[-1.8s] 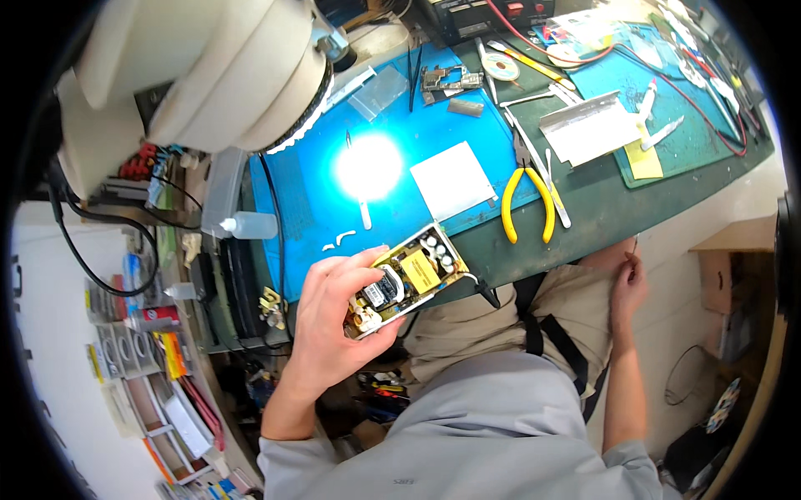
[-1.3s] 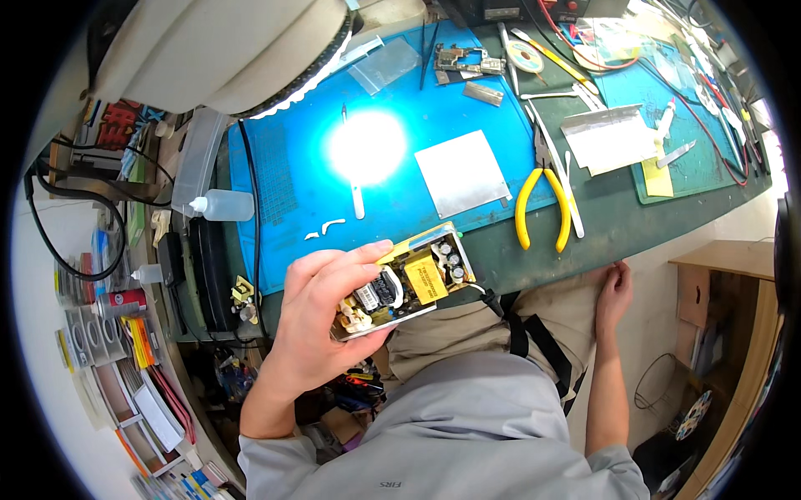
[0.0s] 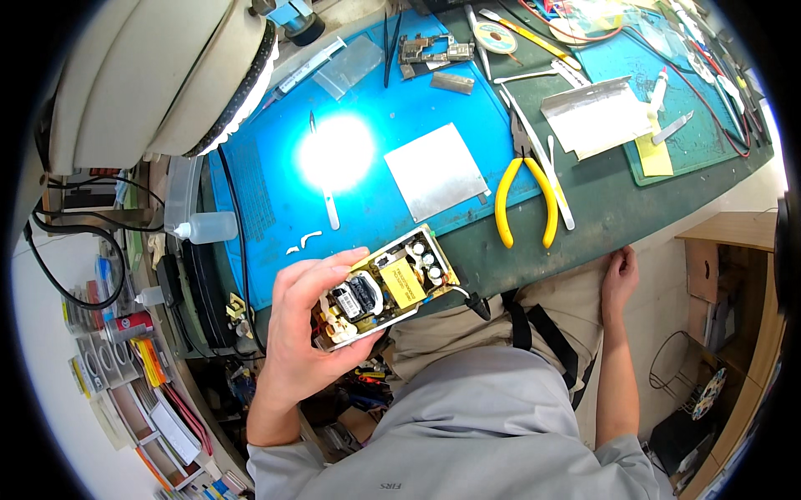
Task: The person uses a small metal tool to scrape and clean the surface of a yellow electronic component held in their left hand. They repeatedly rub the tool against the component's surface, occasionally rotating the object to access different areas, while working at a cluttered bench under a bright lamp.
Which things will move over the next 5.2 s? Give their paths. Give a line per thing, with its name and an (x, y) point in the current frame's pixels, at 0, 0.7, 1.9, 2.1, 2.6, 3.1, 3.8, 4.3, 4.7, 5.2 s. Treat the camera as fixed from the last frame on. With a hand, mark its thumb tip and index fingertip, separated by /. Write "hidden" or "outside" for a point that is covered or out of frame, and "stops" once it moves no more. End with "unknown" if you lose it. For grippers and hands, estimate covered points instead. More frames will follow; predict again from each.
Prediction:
power supply circuit board with yellow transformer: (382, 287) (382, 289) (379, 292) (376, 292) (382, 294) (392, 301) (393, 302) (383, 288) (386, 276) (389, 278)
left hand: (367, 326)/(345, 270) (371, 327)/(345, 276) (391, 347)/(307, 283) (390, 353)/(297, 282) (395, 350)/(300, 287) (404, 342)/(319, 307) (403, 340)/(320, 306) (401, 348)/(302, 283) (392, 329)/(304, 278) (366, 359)/(278, 275)

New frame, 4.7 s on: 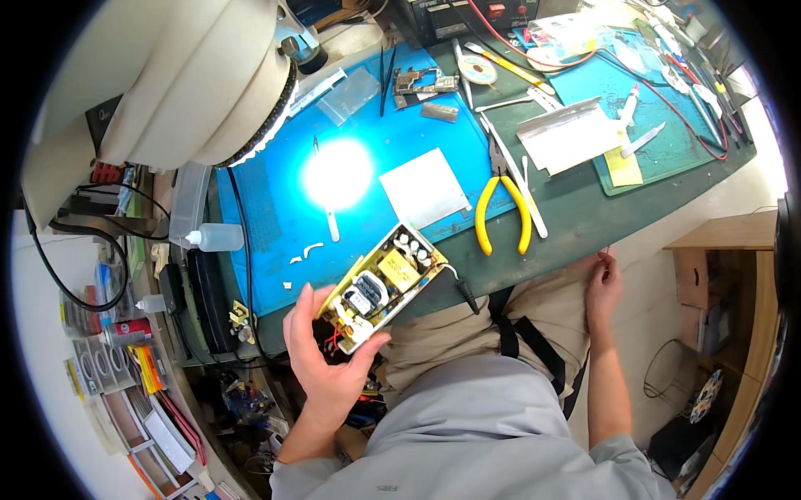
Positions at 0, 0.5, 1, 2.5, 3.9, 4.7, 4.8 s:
power supply circuit board with yellow transformer: (380, 286) (384, 285) (389, 274) (356, 331) (374, 279) (393, 284) (394, 285)
left hand: (386, 336)/(306, 286) (363, 357)/(283, 282) (380, 309)/(380, 251) (300, 300)/(360, 274) (398, 327)/(311, 247) (391, 333)/(343, 300) (390, 332)/(341, 300)

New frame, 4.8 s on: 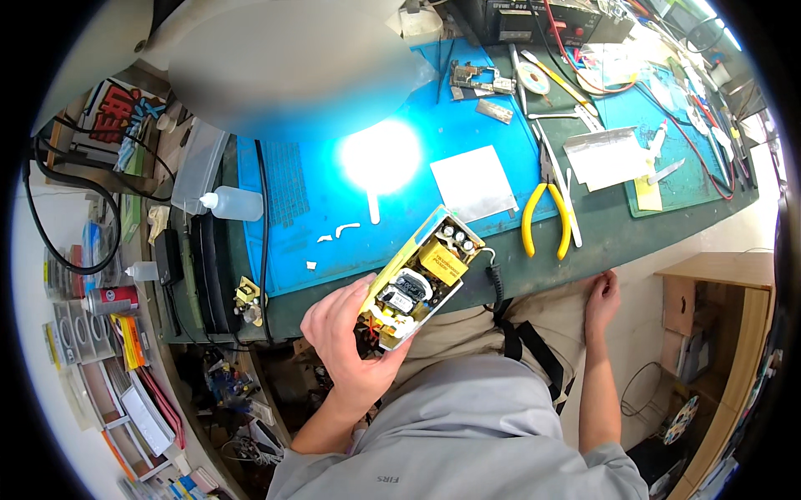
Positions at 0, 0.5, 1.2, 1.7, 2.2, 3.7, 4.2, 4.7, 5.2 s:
left hand: (407, 324)/(368, 287) (411, 321)/(362, 286) (409, 319)/(360, 283) (415, 321)/(358, 277) (405, 319)/(348, 278) (418, 318)/(363, 283) (415, 319)/(360, 281) stops

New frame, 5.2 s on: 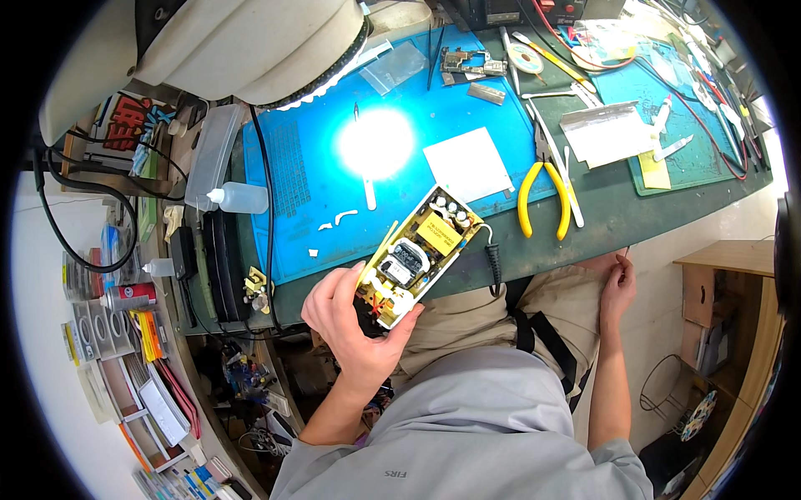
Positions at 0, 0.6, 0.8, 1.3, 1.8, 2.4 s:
power supply circuit board with yellow transformer: (418, 256) (411, 256) (400, 253) (400, 241) (410, 241) (416, 241)
thin metal scraping tool: (626, 255) (627, 255) (645, 249) (715, 141) (701, 115) (704, 122)
left hand: (419, 306)/(358, 266) (411, 304)/(350, 268) (400, 302)/(341, 266) (396, 291)/(335, 251) (297, 282)/(293, 256) (427, 315)/(396, 257)
right hand: (620, 264)/(618, 257) (621, 266)/(619, 256) (634, 271)/(640, 261) (715, 172)/(717, 147) (704, 147)/(704, 132) (708, 148)/(706, 135)

